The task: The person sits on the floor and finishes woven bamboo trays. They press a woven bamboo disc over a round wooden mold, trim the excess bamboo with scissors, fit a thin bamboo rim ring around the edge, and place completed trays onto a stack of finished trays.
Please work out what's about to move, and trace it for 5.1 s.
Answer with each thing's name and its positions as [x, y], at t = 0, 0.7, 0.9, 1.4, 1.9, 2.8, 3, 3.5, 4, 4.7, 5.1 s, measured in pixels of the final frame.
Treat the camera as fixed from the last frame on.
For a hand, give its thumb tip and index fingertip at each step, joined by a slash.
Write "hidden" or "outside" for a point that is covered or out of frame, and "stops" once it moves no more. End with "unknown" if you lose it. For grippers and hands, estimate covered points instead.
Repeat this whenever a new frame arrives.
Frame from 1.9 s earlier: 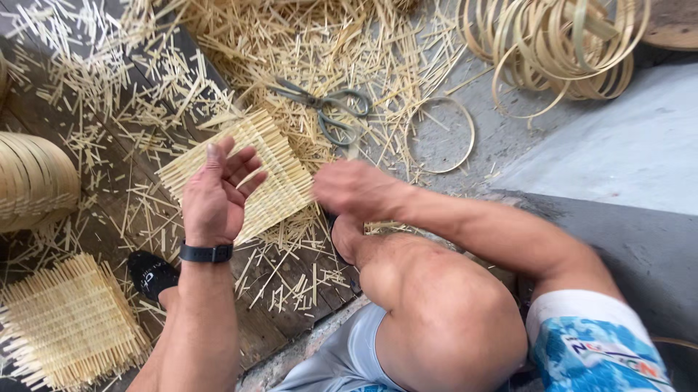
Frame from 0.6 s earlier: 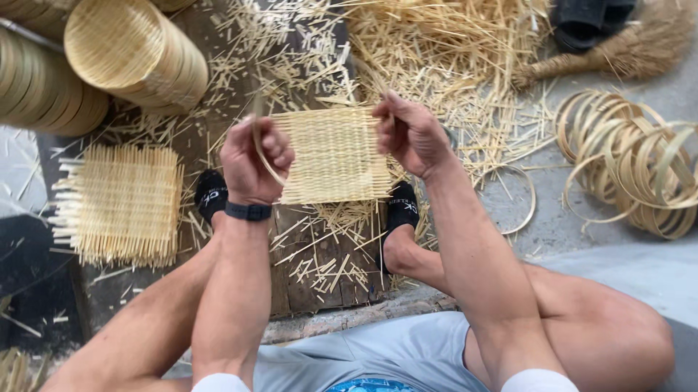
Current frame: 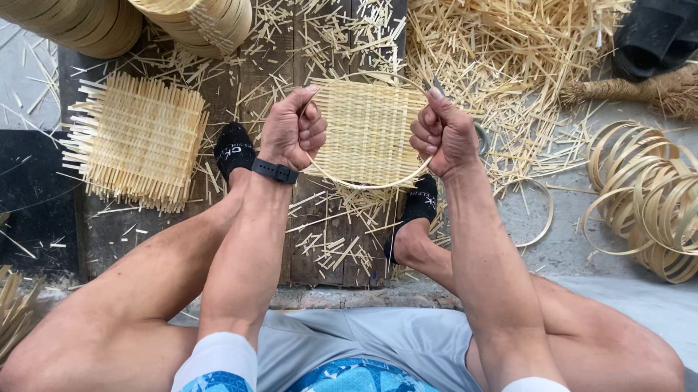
large metal scissors: [469, 125] [469, 125] [469, 125] [469, 125] [469, 125] [469, 125] [469, 125] [469, 125] [443, 124] [410, 147] [411, 135]
woven bamboo mat: [365, 131] [365, 131] [365, 131] [365, 131] [365, 131] [358, 134] [357, 130] [363, 119] [351, 126] stops
thin bamboo rim ring: [368, 131] [365, 117] [364, 120] [360, 120] [361, 117] [354, 98] [356, 97] [369, 109] [361, 101] stops
left hand: [311, 83]/[307, 110] [327, 110]/[325, 96] [325, 113]/[325, 101] [323, 116]/[318, 109] [323, 110]/[319, 105] [359, 54]/[357, 69] [363, 58]/[355, 58] [364, 127]/[367, 122] [382, 120]/[364, 66] [380, 111]/[359, 66] [374, 122]/[367, 74]
right hand: [436, 87]/[432, 119] [402, 116]/[405, 111] [403, 119]/[406, 115] [399, 118]/[403, 114] [393, 113]/[399, 108] [366, 48]/[363, 60] [375, 42]/[366, 46] [494, 124]/[495, 125] [446, 126]/[454, 115] [421, 131]/[431, 135] [428, 114]/[438, 116]

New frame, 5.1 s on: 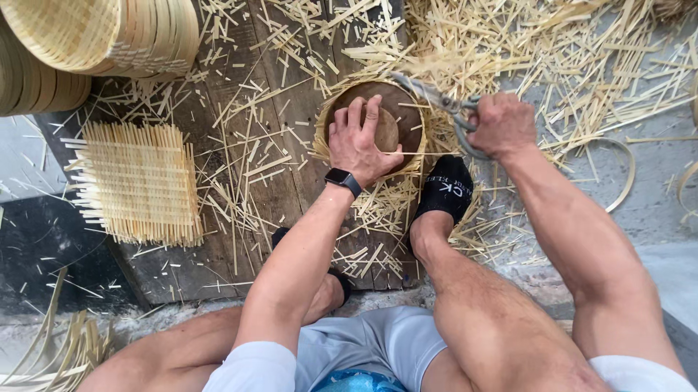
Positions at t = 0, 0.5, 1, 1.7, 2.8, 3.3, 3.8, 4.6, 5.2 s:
large metal scissors: [449, 107] [448, 105] [441, 104] [444, 110] [436, 108] [426, 109] [417, 112] [431, 107] [509, 85]
round wooden mold: [373, 127] [369, 129] [373, 132] [370, 137] [370, 140] [365, 141] [367, 154] [366, 159] [373, 159]
woven bamboo mat: [372, 127] [367, 128] [372, 130] [369, 136] [369, 137] [365, 139] [367, 154] [366, 159] [374, 158]
thin bamboo rim ring: [372, 128] [368, 129] [372, 132] [370, 137] [369, 139] [365, 141] [367, 154] [366, 159] [374, 158]
left hand: [397, 151]/[378, 96] [400, 155]/[358, 97] [382, 170]/[380, 105] [402, 161]/[350, 107] [391, 175]/[384, 118] [390, 178]/[392, 124] [364, 197]/[394, 158] [391, 176]/[367, 136] [341, 153]/[326, 146]
right hand: [470, 113]/[485, 112] [469, 105]/[487, 104] [458, 115]/[481, 98] [465, 111]/[479, 105] [455, 106]/[472, 102] [439, 120]/[467, 97] [437, 120]/[456, 101] [454, 105]/[473, 108] [409, 149]/[414, 142]

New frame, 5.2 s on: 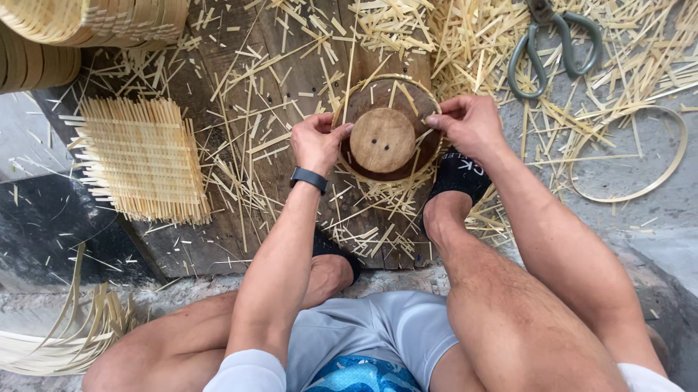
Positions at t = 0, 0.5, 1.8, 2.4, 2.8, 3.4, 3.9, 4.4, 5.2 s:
round wooden mold: [387, 131] [413, 117] [410, 119] [406, 126] [406, 124] [416, 121] [393, 121] [541, 63] [538, 72]
woven bamboo mat: [388, 128] [414, 115] [410, 117] [406, 123] [406, 121] [415, 119] [387, 118] [345, 97] [358, 54]
thin bamboo rim ring: [388, 128] [414, 115] [410, 117] [406, 123] [406, 121] [415, 119] [387, 118] [345, 97] [358, 54]
left hand: [351, 124]/[335, 115] [374, 108]/[354, 107] [373, 132]/[371, 140] [380, 157]/[375, 157] [361, 135]/[343, 132] [380, 99]/[369, 83] [334, 125]/[359, 122] [280, 70]/[249, 67] [341, 134]/[359, 112]
right hand: [428, 118]/[434, 110] [460, 97]/[468, 99] [453, 128]/[454, 124] [455, 130]/[459, 126] [450, 121]/[457, 110] [439, 71]/[446, 65] [374, 151]/[410, 77] [513, 73]/[592, 26] [515, 79]/[586, 29]

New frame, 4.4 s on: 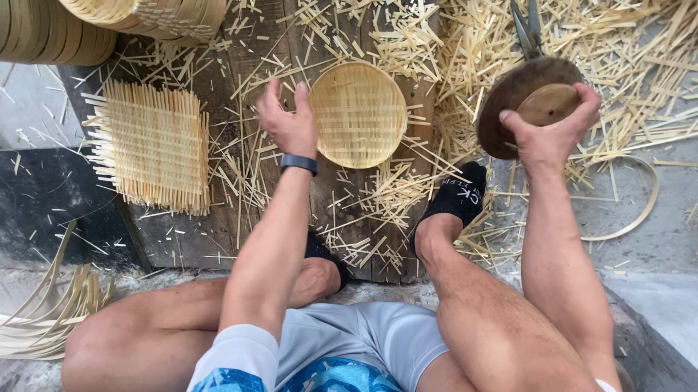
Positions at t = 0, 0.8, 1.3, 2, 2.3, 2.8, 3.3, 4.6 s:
round wooden mold: [531, 107] [528, 115] [523, 103] [518, 101] [519, 100] [383, 91] [368, 104] hidden
woven bamboo mat: [357, 114] [373, 78] outside outside outside outside stops
thin bamboo rim ring: [357, 114] [373, 78] outside outside outside outside stops
woven bamboo mat: [149, 145] [149, 145] [149, 145] [149, 145] [149, 145] [149, 145] [134, 124] [361, 111]
left hand: [302, 82]/[274, 76] [349, 146]/[368, 128] outside outside outside [333, 79]/[340, 70] [190, 149]/[158, 131] [364, 184]/[366, 163]
right hand: [506, 113]/[575, 82] [508, 119]/[571, 84] [502, 106]/[569, 68] [494, 103]/[562, 60] [496, 101]/[567, 57] [408, 86]/[411, 85] [411, 130]/[410, 140] [411, 123]/[416, 110]

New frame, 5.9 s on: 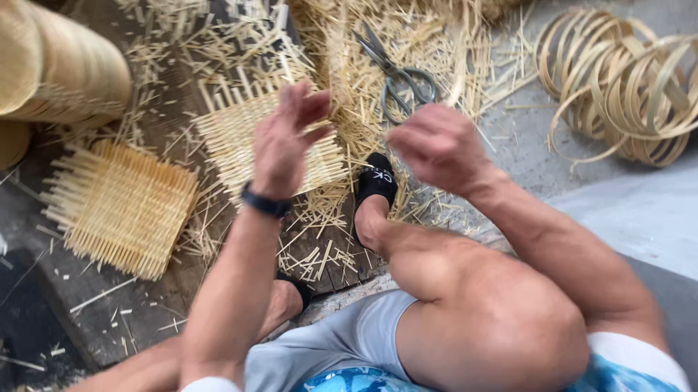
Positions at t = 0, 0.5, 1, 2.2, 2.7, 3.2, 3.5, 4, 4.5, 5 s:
woven bamboo mat: [267, 139] [267, 139] [267, 139] [267, 139] [267, 139] [267, 139] [267, 139] [267, 139] [257, 123] [252, 126]
thin bamboo rim ring: [456, 76] [318, 180] [310, 231] [259, 160] [268, 134] [271, 138] [271, 139] [273, 137] [268, 131] [259, 132]
left hand: [284, 93]/[311, 97] [233, 137]/[249, 151] [191, 136]/[255, 181] [177, 110]/[180, 138] [224, 141]/[219, 131] [229, 145]/[222, 139] [231, 145]/[223, 142] [231, 147]/[224, 142] [250, 91]/[244, 82] [246, 87]/[250, 90]
right hand: [402, 146]/[401, 144] [306, 88]/[331, 126] [248, 193]/[253, 176] [311, 86]/[329, 124] [306, 113]/[308, 104] [306, 118]/[307, 112] [306, 119]/[309, 112] [308, 119]/[310, 113] [262, 185]/[244, 135] [240, 121]/[240, 87]

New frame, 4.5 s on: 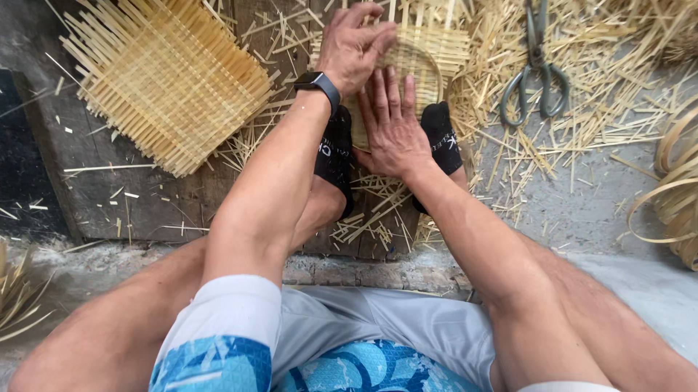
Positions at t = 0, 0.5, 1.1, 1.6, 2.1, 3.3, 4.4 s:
large metal scissors: [536, 68] [536, 68] [536, 68] [536, 68] [535, 80] [472, 95] [468, 84]
round wooden mold: hidden hidden hidden [404, 85] [411, 67] [407, 78] [411, 80]
woven bamboo mat: [390, 82] [387, 87] [387, 93] [408, 81] [413, 62] [408, 76] [410, 78]
thin bamboo rim ring: [393, 94] [385, 92] [387, 94] [405, 87] [411, 67] [407, 78] [411, 80]
left hand: [401, 36]/[398, 20] [397, 28]/[392, 31] [398, 53]/[373, 48] [397, 144]/[408, 130] [433, 109]/[450, 45] [430, 109]/[411, 43] [442, 118]/[435, 63]
right hand: [353, 148]/[363, 85] [380, 75]/[399, 30] [483, 30]/[478, 37] [548, 118]/[558, 110] [519, 120]/[531, 106] [473, 118]/[506, 104] [483, 92]/[503, 87]

